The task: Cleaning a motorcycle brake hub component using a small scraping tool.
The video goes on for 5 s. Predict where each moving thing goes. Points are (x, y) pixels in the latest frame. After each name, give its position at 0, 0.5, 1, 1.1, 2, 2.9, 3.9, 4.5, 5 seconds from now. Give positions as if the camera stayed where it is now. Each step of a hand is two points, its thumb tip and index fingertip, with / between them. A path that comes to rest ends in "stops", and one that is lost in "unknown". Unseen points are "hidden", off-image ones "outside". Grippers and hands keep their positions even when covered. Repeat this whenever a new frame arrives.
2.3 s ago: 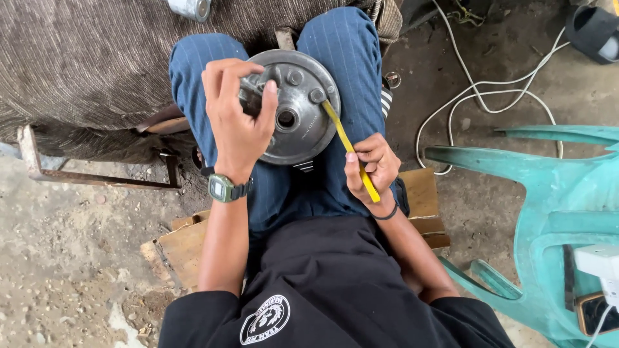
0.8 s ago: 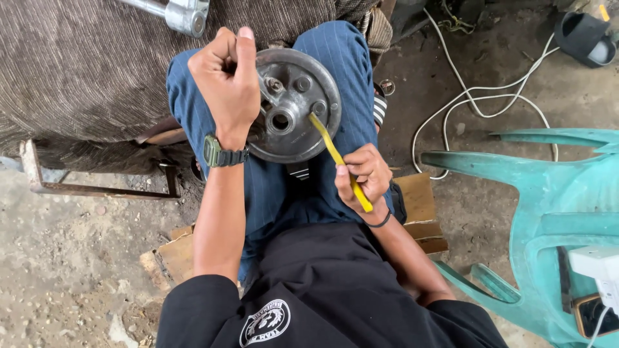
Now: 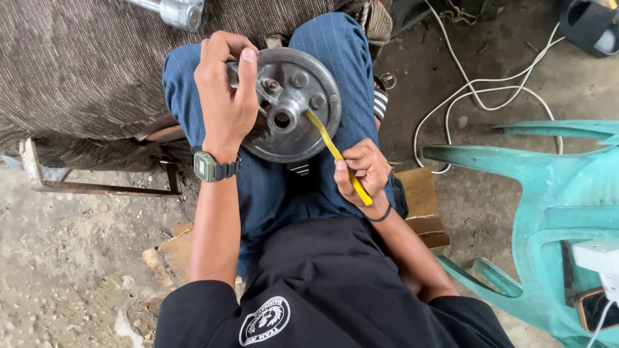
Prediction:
round metal brake hub plate: (285, 105) (289, 115) (291, 117) (293, 118) (290, 111) (287, 104) stops
left hand: (245, 50)/(253, 59) (297, 161)/(234, 104) (319, 167)/(250, 112) (318, 166)/(251, 114) (310, 166)/(263, 111) (304, 164)/(250, 97) (308, 163)/(250, 100) stops

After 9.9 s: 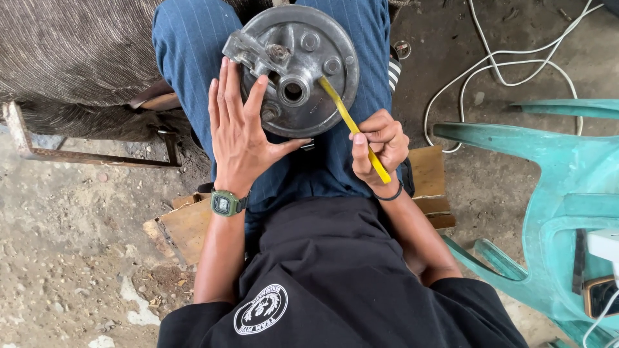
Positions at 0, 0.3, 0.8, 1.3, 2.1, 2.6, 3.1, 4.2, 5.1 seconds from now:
small yellow-handled brush: (355, 130) (356, 130) (356, 128) (357, 127) (358, 126) (358, 126) (353, 129) (356, 128) (331, 130)
right hand: (362, 131)/(372, 141) (363, 129)/(372, 141) (364, 129)/(372, 138) (364, 126)/(367, 138) (365, 128)/(374, 138) (366, 128)/(374, 137) (362, 133)/(365, 146) (362, 130)/(373, 140) (341, 148)/(312, 137)

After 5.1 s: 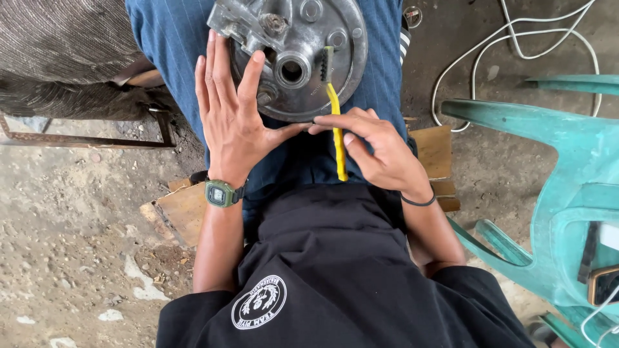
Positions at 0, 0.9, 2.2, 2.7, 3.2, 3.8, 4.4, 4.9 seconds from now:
small yellow-handled brush: (336, 114) (347, 106) (330, 131) (329, 128) (333, 126) (358, 116) (341, 84) (339, 85)
left hand: (315, 123)/(257, 54) (317, 124)/(257, 56) (301, 125)/(260, 57) (296, 118)/(274, 71) (288, 117)/(280, 98) (285, 101)/(250, 68) (284, 98)/(247, 65) (281, 92)/(242, 52)
right hand: (347, 134)/(314, 122) (352, 123)/(341, 100) (327, 138)/(327, 128) (323, 133)/(324, 122) (325, 129)/(322, 119) (357, 124)/(361, 86) (344, 96)/(332, 58) (349, 99)/(328, 55)

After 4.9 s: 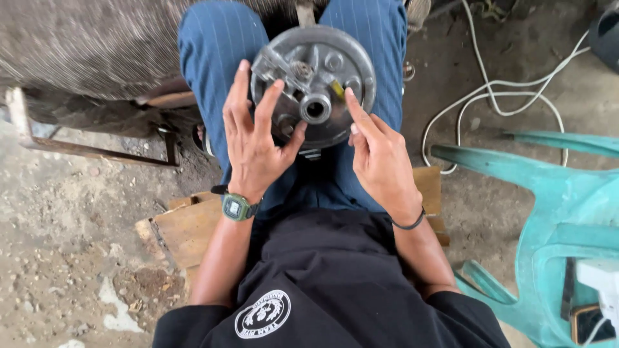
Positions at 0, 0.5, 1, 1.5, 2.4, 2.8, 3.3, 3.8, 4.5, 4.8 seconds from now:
round metal brake hub plate: (314, 88) (319, 89) (316, 87) (314, 91) (313, 88) (310, 87) (308, 82) (310, 91) (331, 82) outside
small yellow-handled brush: (355, 118) (356, 118) (352, 116) (352, 126) (340, 91) (357, 122) (355, 121) (350, 121) (395, 78) outside
left hand: (306, 119)/(280, 83) (306, 116)/(283, 77) (297, 115)/(278, 76) (295, 120)/(278, 79) (300, 114)/(279, 76) (302, 116)/(271, 66) (305, 71)/(288, 36) (303, 81)/(284, 52) (312, 56)/(286, 49) outside
right hand: (362, 130)/(349, 92) (361, 128)/(348, 91) (359, 128)/(344, 91) (357, 139)/(343, 103) (345, 104)/(331, 69) (358, 128)/(348, 96) (353, 130)/(348, 99) (345, 127)/(341, 97) (368, 89)/(394, 69) outside

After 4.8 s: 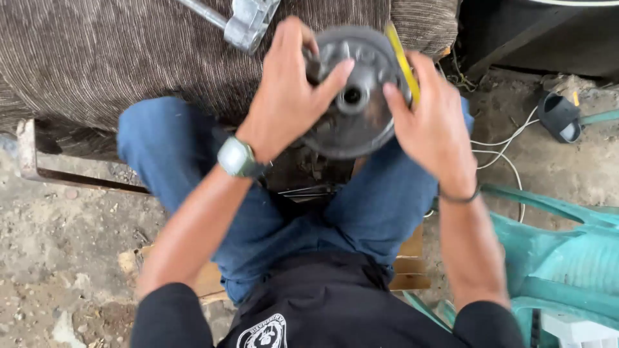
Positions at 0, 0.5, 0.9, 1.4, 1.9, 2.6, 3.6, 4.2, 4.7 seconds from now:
round metal brake hub plate: (350, 92) outside (345, 9) (342, 4) outside stops
small yellow-handled brush: (410, 75) outside outside outside outside outside outside outside outside
left hand: (346, 64)/(314, 57) (348, 4)/outside (322, 44)/outside (323, 42)/outside (336, 43)/outside (336, 43)/outside stops
right hand: (389, 88)/(404, 55) outside outside (391, 8)/outside (371, 15)/outside (372, 19)/(408, 1) (364, 31)/(397, 12) (378, 15)/outside (367, 27)/(399, 10)

